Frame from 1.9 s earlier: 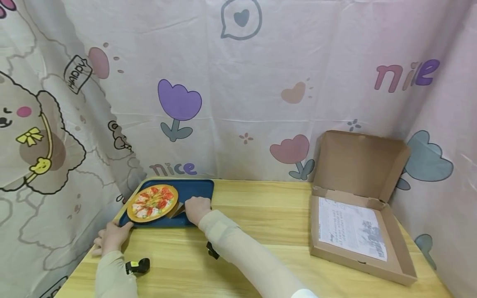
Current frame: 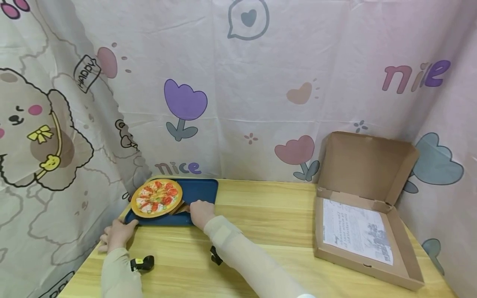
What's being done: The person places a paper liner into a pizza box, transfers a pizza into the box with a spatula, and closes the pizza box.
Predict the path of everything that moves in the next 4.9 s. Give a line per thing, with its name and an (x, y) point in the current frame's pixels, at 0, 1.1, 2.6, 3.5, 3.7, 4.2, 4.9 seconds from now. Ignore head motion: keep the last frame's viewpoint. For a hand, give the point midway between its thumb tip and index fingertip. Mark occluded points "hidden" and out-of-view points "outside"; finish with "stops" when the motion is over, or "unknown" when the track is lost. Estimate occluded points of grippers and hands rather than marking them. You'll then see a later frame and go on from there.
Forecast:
round toy pizza: (157, 198) (171, 195) (176, 197) (177, 194) (179, 194) (192, 192) (225, 197)
metal spatula with wooden handle: (181, 208) (196, 205) (203, 205) (207, 201) (210, 200) (225, 196) (260, 199)
right hand: (187, 215) (203, 212) (212, 210) (218, 206) (220, 205) (235, 200) (273, 202)

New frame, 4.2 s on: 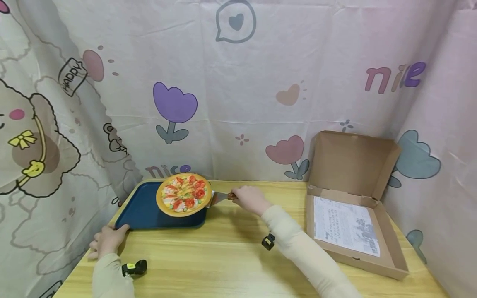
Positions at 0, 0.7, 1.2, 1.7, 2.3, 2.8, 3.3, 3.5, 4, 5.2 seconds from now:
round toy pizza: (184, 195) (217, 198) (239, 194) (257, 193) (278, 193) (296, 192) (311, 194) (317, 194) (327, 198) (344, 206)
metal spatula with wooden handle: (218, 197) (252, 198) (273, 196) (293, 196) (314, 199) (332, 200) (347, 203) (353, 204) (365, 206) (383, 215)
left hand: (113, 229) (112, 229) (108, 215) (124, 198) (151, 187) (173, 186) (199, 181) (210, 180) (239, 182) (293, 213)
right hand: (228, 201) (266, 201) (289, 200) (311, 199) (332, 202) (351, 206) (370, 211) (375, 212) (390, 216) (414, 224)

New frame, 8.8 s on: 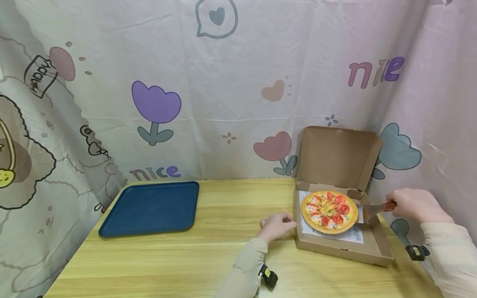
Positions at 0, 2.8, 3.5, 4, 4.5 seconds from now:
metal spatula with wooden handle: (367, 212) (394, 208) (376, 191) (370, 189) (365, 188)
right hand: (394, 213) (429, 208) (421, 198) (414, 199) (408, 202)

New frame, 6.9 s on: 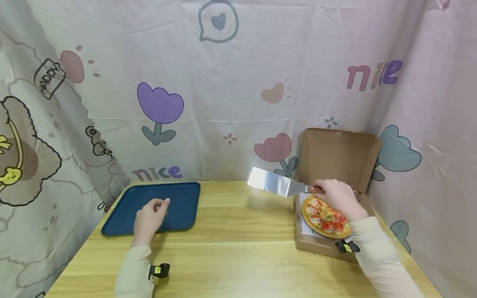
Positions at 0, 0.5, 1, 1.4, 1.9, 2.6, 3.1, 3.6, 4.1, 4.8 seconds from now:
metal spatula with wooden handle: (284, 186) (263, 187) (246, 190) (233, 195) (216, 198) (190, 200) (185, 201) (185, 204) (183, 205) (175, 204)
left hand: (160, 203) (125, 212) (100, 231) (99, 235) (100, 240) stops
right hand: (311, 195) (288, 193) (269, 196) (256, 199) (238, 202) (211, 204) (203, 203) (198, 205) (194, 206) (185, 207)

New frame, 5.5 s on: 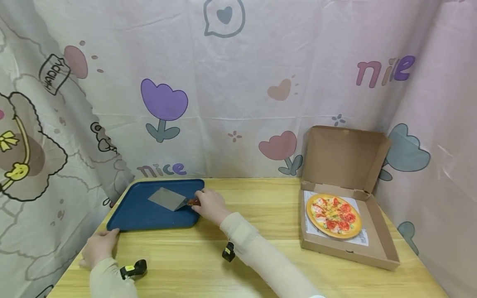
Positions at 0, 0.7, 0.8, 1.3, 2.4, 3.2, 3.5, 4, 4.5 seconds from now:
left hand: (105, 235) (99, 217) (102, 212) (122, 193) (189, 182) (226, 186) (237, 185) (255, 184) (273, 186)
right hand: (188, 204) (200, 198) (204, 197) (223, 190) (268, 192) (306, 191) (319, 189) (342, 185) (372, 188)

